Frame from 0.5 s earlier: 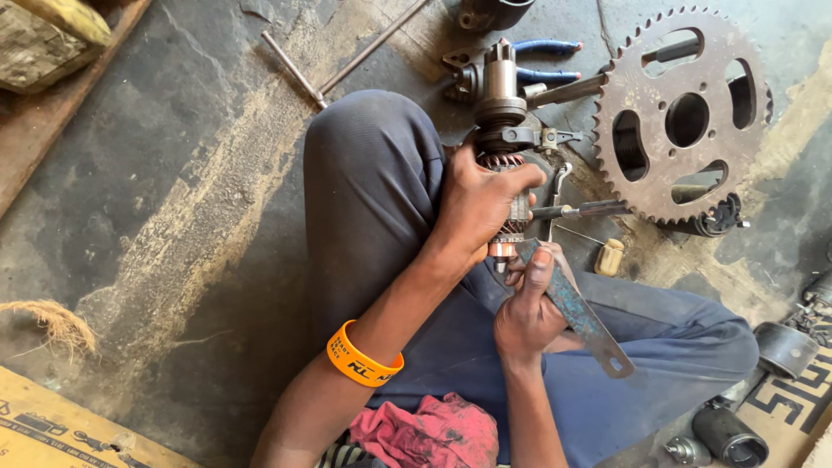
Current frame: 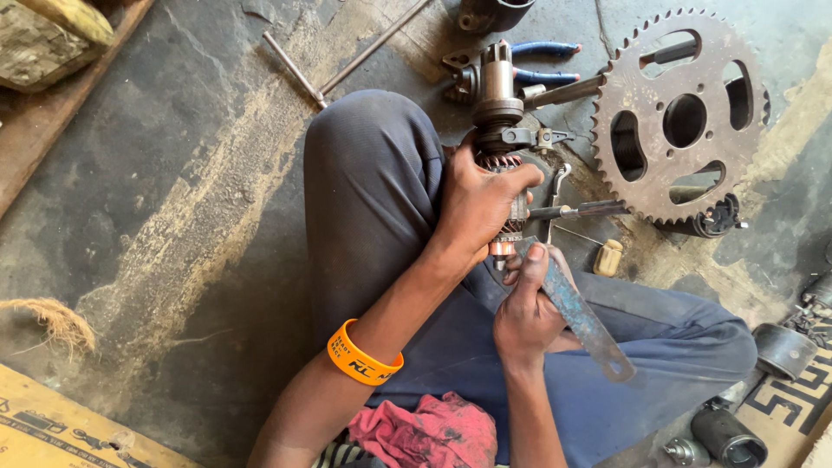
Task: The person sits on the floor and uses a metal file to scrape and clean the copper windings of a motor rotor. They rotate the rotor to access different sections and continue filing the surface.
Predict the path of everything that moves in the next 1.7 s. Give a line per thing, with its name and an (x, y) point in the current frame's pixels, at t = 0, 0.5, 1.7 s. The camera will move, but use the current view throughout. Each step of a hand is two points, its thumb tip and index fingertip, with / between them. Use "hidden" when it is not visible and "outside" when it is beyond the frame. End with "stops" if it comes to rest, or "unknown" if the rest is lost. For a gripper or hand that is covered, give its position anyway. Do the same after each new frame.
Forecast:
flat blue metal file blade: (577, 311) (592, 331) (589, 312)
right hand: (538, 250)/(518, 255) (548, 263)/(524, 259) (545, 248)/(531, 242)

